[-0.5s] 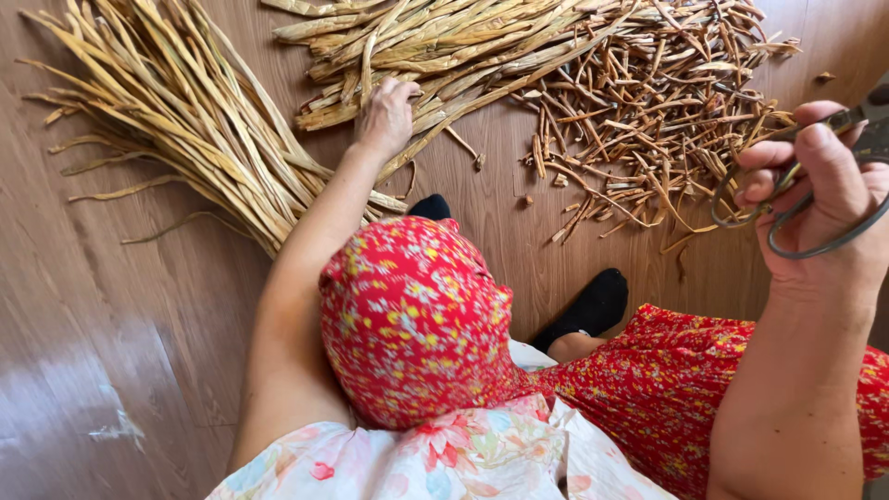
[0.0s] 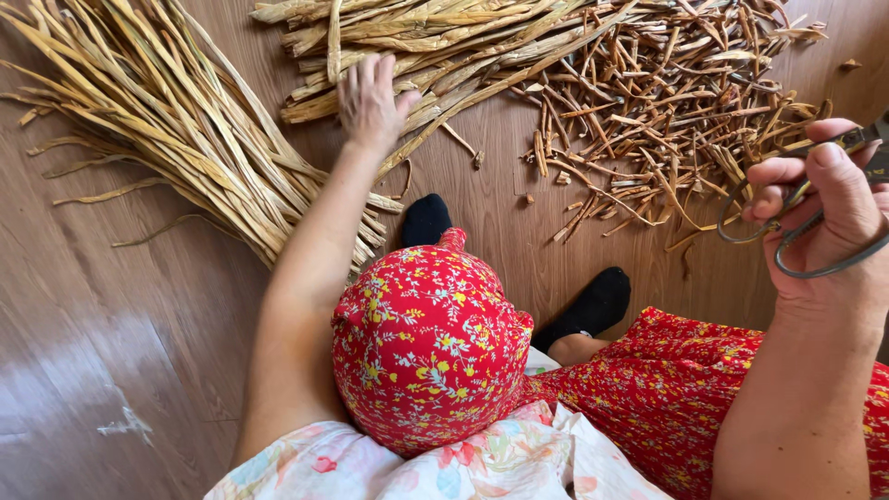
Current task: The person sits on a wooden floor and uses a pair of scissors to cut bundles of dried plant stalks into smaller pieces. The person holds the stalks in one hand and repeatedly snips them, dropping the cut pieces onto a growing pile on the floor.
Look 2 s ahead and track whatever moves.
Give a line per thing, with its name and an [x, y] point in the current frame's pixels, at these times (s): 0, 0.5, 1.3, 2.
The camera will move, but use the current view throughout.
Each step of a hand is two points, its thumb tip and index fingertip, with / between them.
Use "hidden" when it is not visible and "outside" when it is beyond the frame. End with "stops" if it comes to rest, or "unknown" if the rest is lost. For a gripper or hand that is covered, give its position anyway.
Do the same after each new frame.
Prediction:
metal scissors with grey handles: [840, 169] [873, 158] outside [814, 264]
small bunch of long dried stalks: [489, 78] [508, 61] [524, 69] [731, 129]
left hand: [413, 92]/[385, 54] [435, 141]/[427, 123] [650, 33]/[628, 37] [798, 213]/[732, 216]
right hand: [820, 168]/[820, 155] [832, 160]/[829, 145] [788, 237]/outside [772, 238]/[850, 155]

